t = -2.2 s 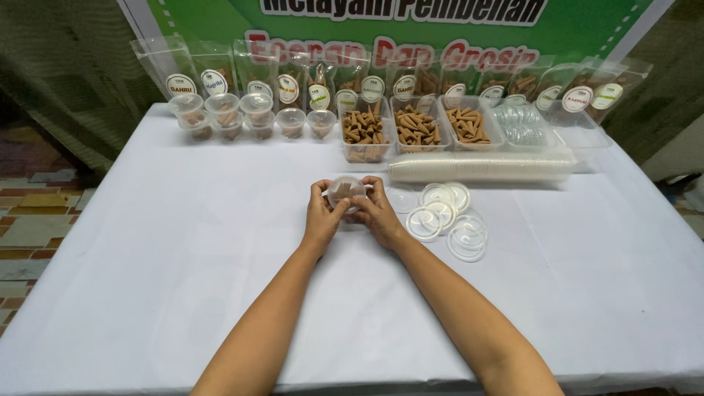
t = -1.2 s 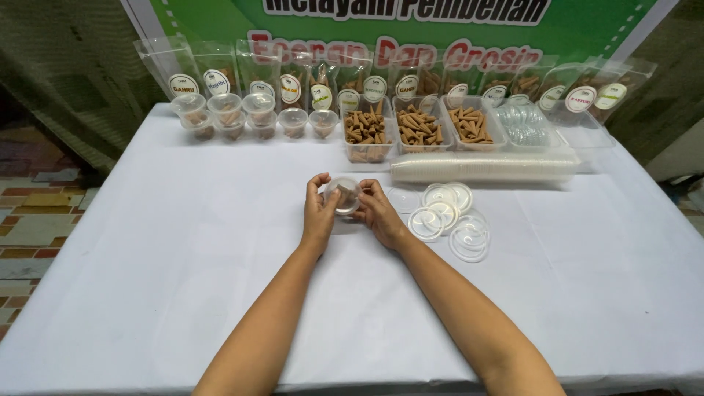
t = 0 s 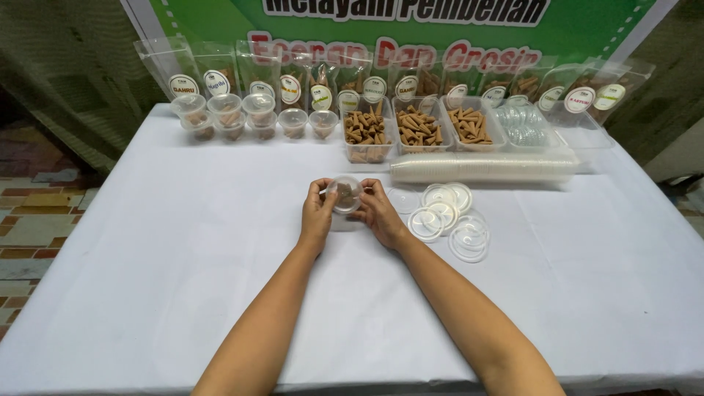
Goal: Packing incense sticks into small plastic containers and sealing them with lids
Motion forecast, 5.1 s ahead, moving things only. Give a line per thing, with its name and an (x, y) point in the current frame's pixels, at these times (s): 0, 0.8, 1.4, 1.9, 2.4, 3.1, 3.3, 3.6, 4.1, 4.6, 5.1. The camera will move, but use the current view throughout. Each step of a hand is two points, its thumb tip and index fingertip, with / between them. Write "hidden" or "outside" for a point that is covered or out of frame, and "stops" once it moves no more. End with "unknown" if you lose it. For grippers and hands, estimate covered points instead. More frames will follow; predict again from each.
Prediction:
lidded clear cup of incense cones: (345, 195) (347, 192) (346, 196) (345, 199) (343, 201) (347, 192) (344, 199) (347, 194) (344, 194) (326, 184) (301, 142)
left hand: (335, 189)/(334, 183) (337, 193)/(330, 183) (336, 190)/(336, 183) (334, 189)/(336, 184) (334, 189)/(338, 185) (338, 194)/(331, 184) (335, 190)/(337, 183) (339, 193)/(333, 184) (342, 193)/(334, 183) (315, 182)/(308, 181) (286, 154)/(287, 144)
right hand: (357, 192)/(357, 185) (360, 187)/(361, 180) (358, 190)/(358, 184) (356, 192)/(356, 185) (352, 197)/(352, 189) (361, 188)/(361, 181) (356, 193)/(355, 185) (359, 189)/(359, 182) (357, 189)/(356, 182) (334, 190)/(343, 175) (311, 148)/(321, 144)

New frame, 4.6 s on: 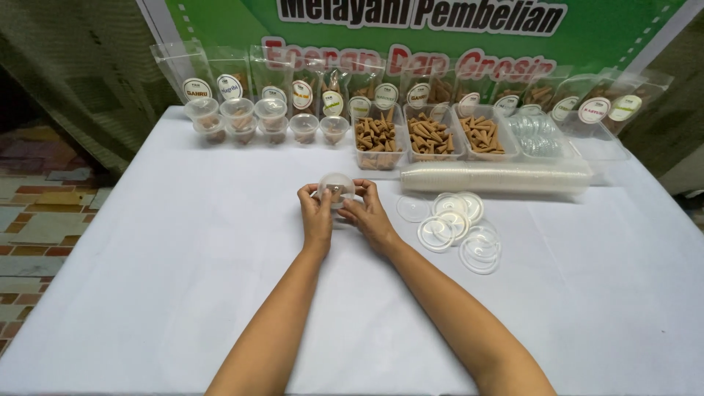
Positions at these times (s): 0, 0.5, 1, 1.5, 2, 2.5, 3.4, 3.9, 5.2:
lidded clear cup of incense cones: (336, 191) (312, 149) (301, 113) stops
small clear plastic cup: hidden hidden hidden hidden hidden hidden (401, 172) (406, 176) (363, 176)
left hand: (324, 189)/(317, 187) (296, 160)/(297, 150) (285, 130)/(288, 116) (286, 131)/(290, 117) (286, 131)/(289, 120) (287, 131)/(289, 119) (384, 184)/(390, 164) (406, 188)/(409, 157) (371, 188)/(354, 164)
right hand: (343, 197)/(352, 182) (321, 154)/(330, 151) (314, 134)/(318, 121) (310, 140)/(315, 120) (308, 143)/(312, 120) (312, 143)/(321, 122) (418, 162)/(410, 154) (415, 172)/(410, 163) (368, 138)/(376, 150)

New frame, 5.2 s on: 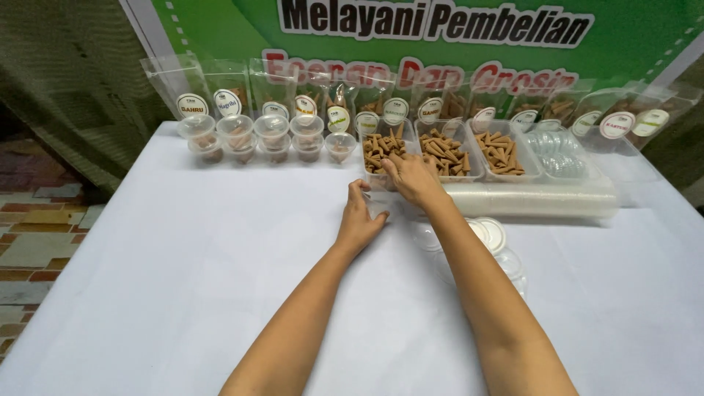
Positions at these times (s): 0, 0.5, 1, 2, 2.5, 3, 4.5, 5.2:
brown incense cone: hidden hidden hidden (375, 178) (369, 192) hidden hidden hidden
right hand: (383, 159)/(390, 171) (378, 161)/(384, 173) (377, 162)/(382, 175) (377, 187)/(376, 180) (372, 201)/(369, 197) (373, 189)/(373, 190) (364, 161)/(381, 181) (382, 185)/(380, 180)

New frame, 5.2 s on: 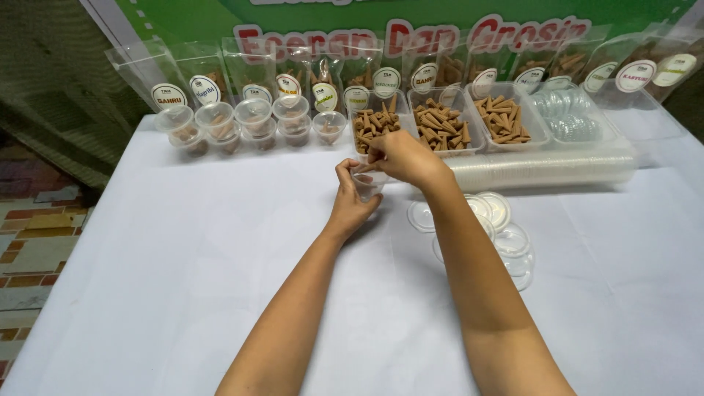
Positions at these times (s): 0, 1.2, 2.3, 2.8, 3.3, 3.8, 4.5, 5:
brown incense cone: hidden hidden (374, 132) (362, 170) hidden hidden hidden hidden
right hand: (376, 167)/(374, 162) (367, 143)/(380, 159) (376, 136)/(380, 138) (366, 179)/(361, 169) (370, 138)/(376, 144) (361, 144)/(376, 161) (361, 142)/(380, 167) (362, 140)/(383, 168)

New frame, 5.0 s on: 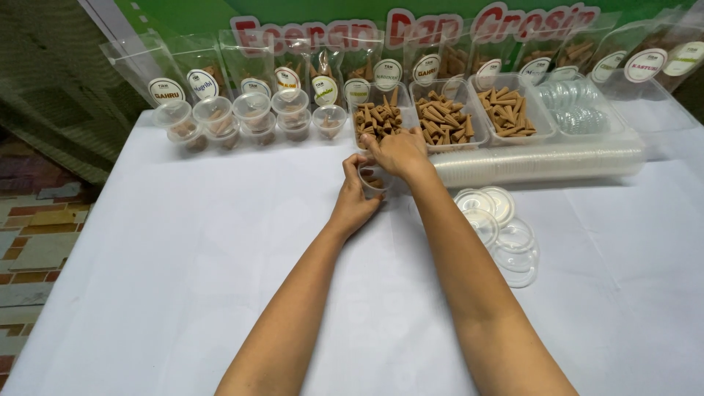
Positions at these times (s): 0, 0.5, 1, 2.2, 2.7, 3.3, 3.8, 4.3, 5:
brown incense cone: hidden hidden hidden hidden hidden hidden hidden (370, 132) (370, 163)
left hand: (385, 196)/(368, 160) (384, 195)/(366, 159) (385, 193)/(363, 159) (386, 196)/(359, 148) stops
right hand: (364, 134)/(385, 161) (368, 132)/(386, 160) (368, 132)/(386, 161) (363, 133)/(379, 152) (366, 131)/(386, 149) (365, 131)/(388, 162) (366, 130)/(380, 146) (374, 134)/(375, 138) (377, 169)/(368, 162)

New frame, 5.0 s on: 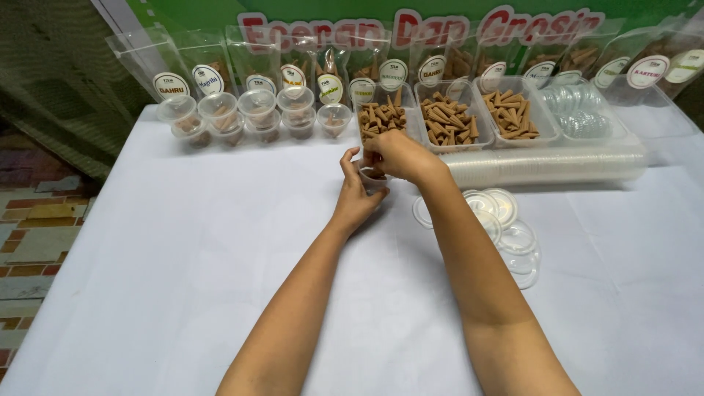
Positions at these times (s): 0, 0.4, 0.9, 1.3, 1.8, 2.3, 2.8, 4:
small clear plastic cup: (373, 174) (375, 174) (373, 199) (379, 216) (389, 219) (397, 220) (389, 213) (382, 212)
clear round plastic lid: (424, 210) (424, 210) (433, 221) (437, 224) (418, 218) (406, 224) (395, 221) (388, 221)
brown incense cone: (372, 162) (376, 174) (373, 197) (377, 216) (388, 218) hidden hidden hidden
left hand: (386, 192)/(360, 149) (387, 193)/(362, 151) (387, 215)/(359, 175) (393, 236)/(364, 196) (402, 238)/(375, 191) (411, 241)/(392, 202) (411, 235)/(381, 198) (383, 204)/(372, 191)
right hand: (378, 168)/(369, 161) (380, 156)/(376, 152) (412, 223)/(417, 208) (425, 213)/(424, 213) (434, 195)/(435, 186) (411, 207)/(414, 195) (405, 204)/(400, 196) (401, 205)/(398, 195)

